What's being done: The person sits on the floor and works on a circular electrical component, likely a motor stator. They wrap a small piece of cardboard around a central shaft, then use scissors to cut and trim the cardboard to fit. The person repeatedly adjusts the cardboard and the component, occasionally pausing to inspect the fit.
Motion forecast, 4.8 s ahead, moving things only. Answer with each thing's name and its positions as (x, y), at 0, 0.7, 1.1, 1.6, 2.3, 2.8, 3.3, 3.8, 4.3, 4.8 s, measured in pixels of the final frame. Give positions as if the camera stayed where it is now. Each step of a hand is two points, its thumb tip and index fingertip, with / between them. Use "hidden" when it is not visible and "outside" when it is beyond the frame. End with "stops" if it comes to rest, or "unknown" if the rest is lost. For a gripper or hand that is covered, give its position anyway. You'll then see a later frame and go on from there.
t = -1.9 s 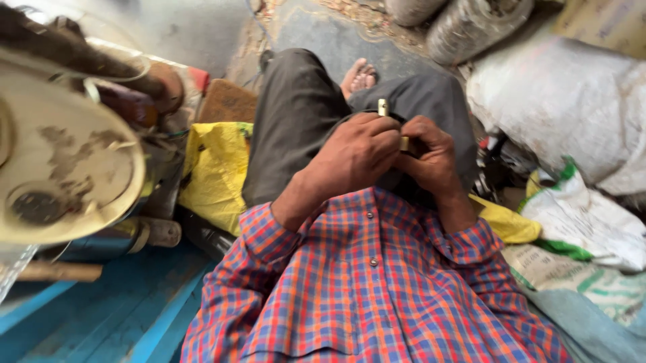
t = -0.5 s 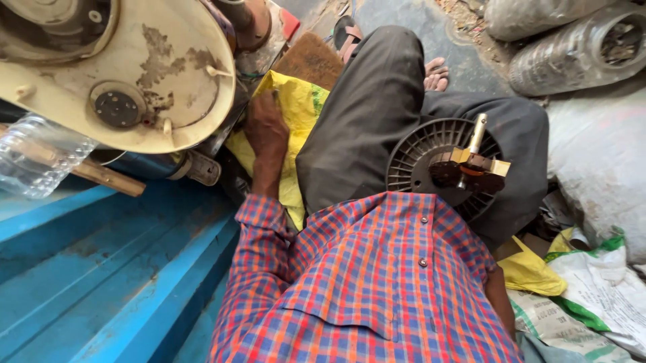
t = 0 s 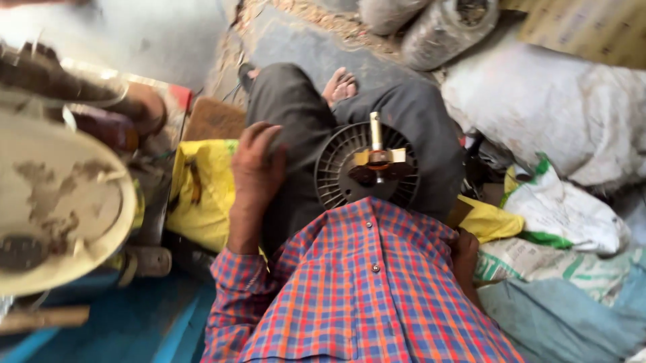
long tan printed cardboard strip: hidden (515, 206) outside (214, 53) (378, 59) (413, 101) (407, 112) (407, 120) (416, 134) (405, 135)
orange-handled scissors: hidden hidden hidden hidden (439, 255) (378, 233) (370, 198) (373, 193) (381, 194) (380, 197)
left hand: (279, 142)/(271, 125) (452, 165)/(478, 133) (277, 59)/(257, 18) (217, 116)/(183, 68) (299, 95)/(285, 67) (335, 116)/(320, 99) (347, 120)/(333, 104) (357, 126)/(347, 112) (367, 146)/(358, 131) (370, 147)/(363, 134)
right hand: (453, 239)/(459, 227) (541, 179)/(550, 170) (524, 176)/(530, 168) (437, 225)/(443, 217) (431, 266)/(426, 254) (408, 257)/(371, 195) (372, 233)/(356, 176) (374, 227)/(358, 172) (378, 220)/(368, 174) (376, 219)/(367, 184)

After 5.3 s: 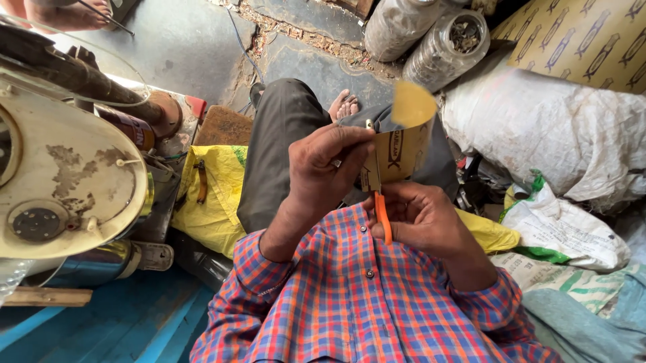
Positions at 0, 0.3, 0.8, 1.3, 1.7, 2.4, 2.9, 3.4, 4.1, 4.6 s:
long tan printed cardboard strip: (406, 146) (421, 154) (430, 163) (425, 159) (411, 153) (373, 120) (374, 136) (385, 133) (387, 146) (400, 149)
orange-handled scissors: (381, 205) (382, 208) (381, 214) (377, 210) (371, 213) (375, 218) (365, 200) (364, 197) (366, 207) (370, 206)
left hand: (370, 144)/(369, 132) (377, 148)/(376, 139) (374, 161)/(374, 150) (370, 168)/(371, 158) (370, 173)/(368, 154) (330, 129)/(334, 127) (347, 137)/(345, 135) (348, 140)/(346, 139) (355, 146)/(353, 137) (359, 154)/(358, 140)
right hand: (378, 227)/(370, 198) (380, 232)/(372, 201) (377, 238)/(368, 197) (369, 229)/(363, 194) (362, 226)/(357, 197) (372, 245)/(357, 200) (362, 222)/(346, 177) (358, 219)/(347, 181) (363, 227)/(356, 199) (365, 226)/(360, 191)

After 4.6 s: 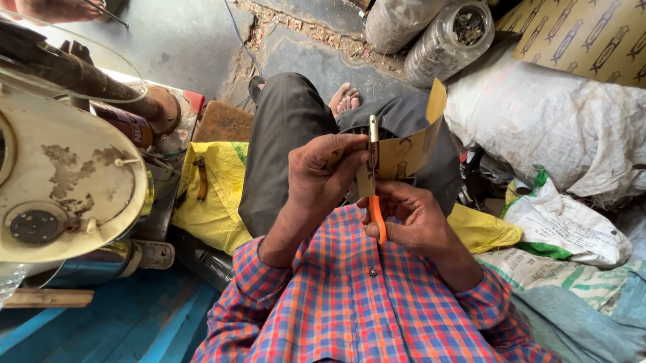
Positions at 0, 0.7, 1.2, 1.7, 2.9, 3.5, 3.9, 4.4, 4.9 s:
long tan printed cardboard strip: (409, 151) (408, 146) (408, 159) (325, 87) hidden hidden hidden hidden hidden
orange-handled scissors: (376, 208) (377, 212) (368, 218) (456, 229) hidden hidden hidden (475, 242) (475, 242)
small tan cardboard piece: hidden hidden hidden hidden hidden (400, 204) (387, 178) (391, 167) (397, 164)
left hand: (366, 156)/(365, 141) (374, 172)/(374, 156) (376, 174)/(371, 172) (259, 108)/(263, 96) (377, 183)/(381, 177) (389, 268)/(403, 214) (381, 181)/(380, 168) (394, 173)/(390, 145) (392, 167)/(408, 141)
right hand: (371, 229)/(365, 192) (368, 230)/(364, 197) (362, 230)/(356, 207) (453, 226)/(460, 217) (461, 242)/(465, 232) (418, 200)/(417, 191) (400, 181)/(400, 171) (403, 174)/(405, 163) (397, 171)/(408, 159)

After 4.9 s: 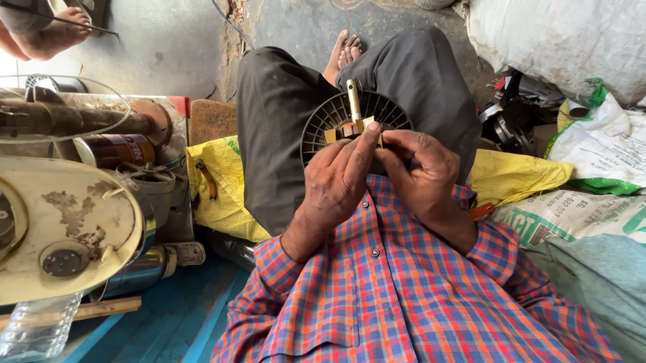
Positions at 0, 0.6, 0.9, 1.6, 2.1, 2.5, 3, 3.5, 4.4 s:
motor stator with shaft on black vented cover: (357, 131) (361, 134) (363, 130) (365, 128) (370, 128) (361, 135) (358, 140) (365, 138) (368, 136)
small tan cardboard piece: (378, 141) (350, 134) (349, 129) hidden hidden hidden (360, 137) (359, 129) (359, 129)
left hand: (369, 148)/(374, 120) (355, 147)/(327, 98) (344, 133)/(329, 93) (358, 138)/(357, 128) (367, 145)/(349, 148) (346, 147)/(346, 91) (359, 150)/(350, 127) (346, 159)/(332, 131) (347, 185)/(343, 178)
right hand: (378, 150)/(387, 135) (361, 145)/(362, 123) (362, 142)/(364, 122) (361, 142)/(364, 123) (365, 142)/(364, 126) (362, 151)/(366, 112) (370, 157)/(368, 136) (378, 141)/(381, 124) (435, 134)/(442, 114)

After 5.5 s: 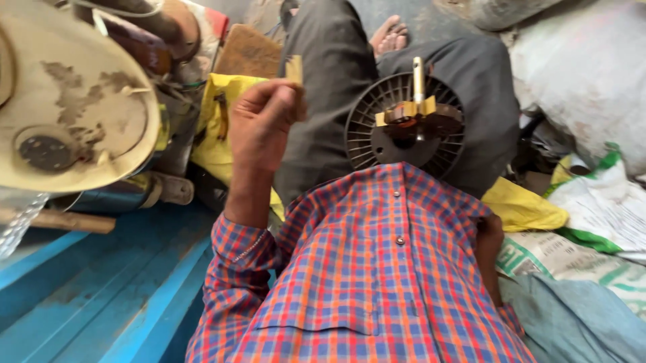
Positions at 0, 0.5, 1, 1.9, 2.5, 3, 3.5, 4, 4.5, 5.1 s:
orange-handled scissors: hidden (514, 193) (517, 188) (435, 178) (432, 177) (440, 176) (438, 171) (445, 169) (446, 170) (430, 173)
small tan cardboard piece with black print: (296, 86) (382, 106) (416, 95) (445, 97) (449, 100) (458, 115) (459, 126) (459, 133) (454, 143) (422, 99)
left hand: (291, 97)/(290, 90) (376, 122)/(379, 97) (400, 109)/(404, 83) (432, 118)/(443, 85) (435, 121)/(447, 90) (441, 134)/(454, 105) (443, 145)/(455, 115) (441, 154)/(455, 125) (434, 164)/(447, 134) (394, 107)/(401, 93)
right hand: (472, 219)/(473, 214) (502, 204)/(522, 185) (516, 197)/(507, 179) (425, 212)/(421, 152) (422, 208)/(420, 154) (424, 199)/(433, 146) (423, 191)/(431, 146) (429, 188)/(438, 139) (427, 185)/(439, 137) (447, 187)/(442, 178)

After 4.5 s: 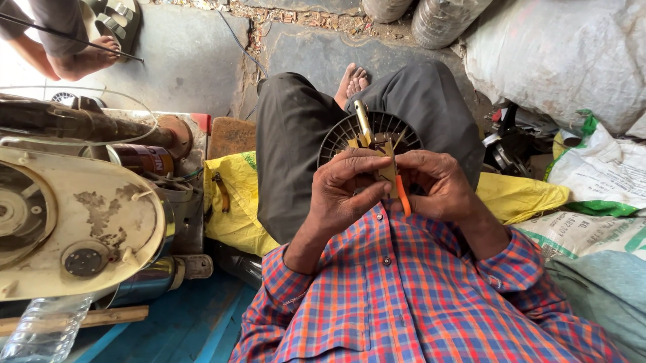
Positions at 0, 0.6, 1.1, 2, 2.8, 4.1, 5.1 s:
motor stator with shaft on black vented cover: (371, 144) (371, 144) (371, 144) (371, 144) (377, 129) (363, 170) (357, 155)
orange-handled scissors: (401, 189) (408, 193) (412, 206) (408, 203) stops
small tan cardboard piece with black print: (388, 167) (344, 146) (389, 168) (395, 144) (393, 129) hidden (381, 140)
left hand: (388, 187)/(387, 160) (336, 153)/(334, 142) (374, 179)/(371, 164) (396, 158)/(385, 139) (380, 139)/(363, 87) (397, 145)/(387, 147) (290, 172)/(272, 157)
right hand: (397, 205)/(390, 163) (430, 200)/(423, 193) (429, 202)/(420, 200) (400, 149)/(402, 137) (392, 140)/(400, 104) (391, 155)/(390, 126) (406, 122)/(412, 105)

